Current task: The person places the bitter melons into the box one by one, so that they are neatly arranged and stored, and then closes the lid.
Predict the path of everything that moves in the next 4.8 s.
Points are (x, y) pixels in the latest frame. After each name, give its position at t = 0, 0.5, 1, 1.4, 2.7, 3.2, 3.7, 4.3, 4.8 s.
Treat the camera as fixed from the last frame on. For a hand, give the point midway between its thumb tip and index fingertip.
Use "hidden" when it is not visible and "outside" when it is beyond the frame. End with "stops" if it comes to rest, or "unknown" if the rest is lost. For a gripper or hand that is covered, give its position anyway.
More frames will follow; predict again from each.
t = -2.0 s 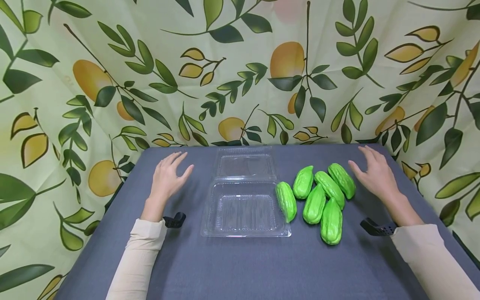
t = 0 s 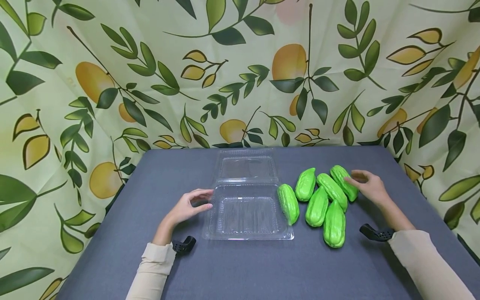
green bitter melon: (344, 182) (344, 183) (345, 183) (346, 181) (344, 175) (336, 177) (328, 179) (318, 181) (311, 185)
right hand: (354, 175) (351, 177) (352, 177) (355, 176) (353, 170) (346, 172) (338, 175) (328, 177) (321, 181)

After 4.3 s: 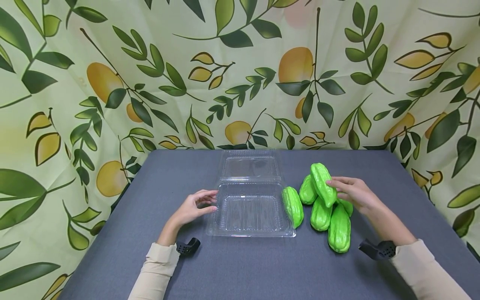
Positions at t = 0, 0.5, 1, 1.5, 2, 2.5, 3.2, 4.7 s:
green bitter melon: (323, 184) (316, 188) (308, 191) (299, 195) (290, 200) (282, 200) (270, 200) (246, 204)
right hand: (333, 180) (326, 184) (318, 188) (309, 192) (299, 195) (291, 196) (277, 197) (252, 203)

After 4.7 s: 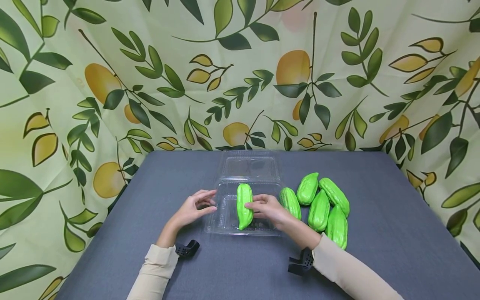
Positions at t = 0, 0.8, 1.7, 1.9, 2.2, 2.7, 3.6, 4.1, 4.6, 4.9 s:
green bitter melon: (245, 205) (236, 204) (228, 207) stops
right hand: (250, 204) (241, 204) (233, 207) (232, 209) (232, 210) (233, 211) (248, 209) (255, 208) (266, 203) (275, 198)

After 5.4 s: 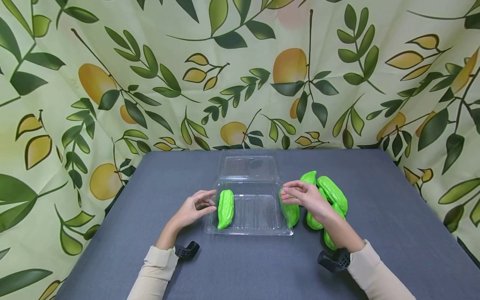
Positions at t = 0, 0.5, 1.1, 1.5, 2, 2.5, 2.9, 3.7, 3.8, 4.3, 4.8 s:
right hand: (287, 189) (300, 182) (320, 175) (328, 174) (336, 175) (342, 176) (341, 178) (338, 184) stops

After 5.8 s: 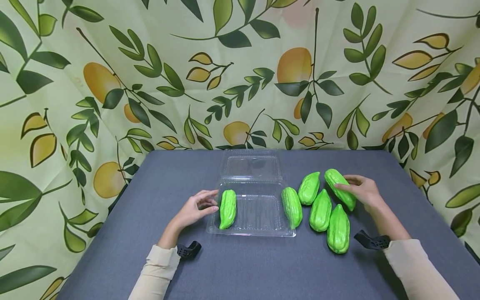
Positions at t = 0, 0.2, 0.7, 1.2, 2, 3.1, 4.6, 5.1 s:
green bitter melon: (341, 188) (341, 188) (341, 186) (340, 184) (332, 186) (320, 190) (301, 197) (295, 199)
right hand: (344, 181) (345, 180) (346, 176) (345, 175) (338, 176) (327, 180) (309, 189) (303, 191)

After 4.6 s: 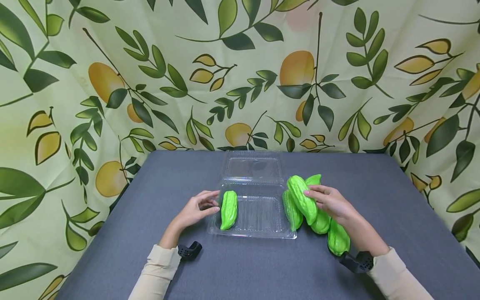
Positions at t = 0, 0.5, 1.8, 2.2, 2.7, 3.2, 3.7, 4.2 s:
green bitter melon: (302, 198) (297, 200) (280, 201) (275, 203) (267, 205) (258, 206) (254, 205) (250, 205)
right hand: (310, 191) (304, 192) (288, 193) (282, 195) (274, 197) (264, 198) (259, 199) (255, 199)

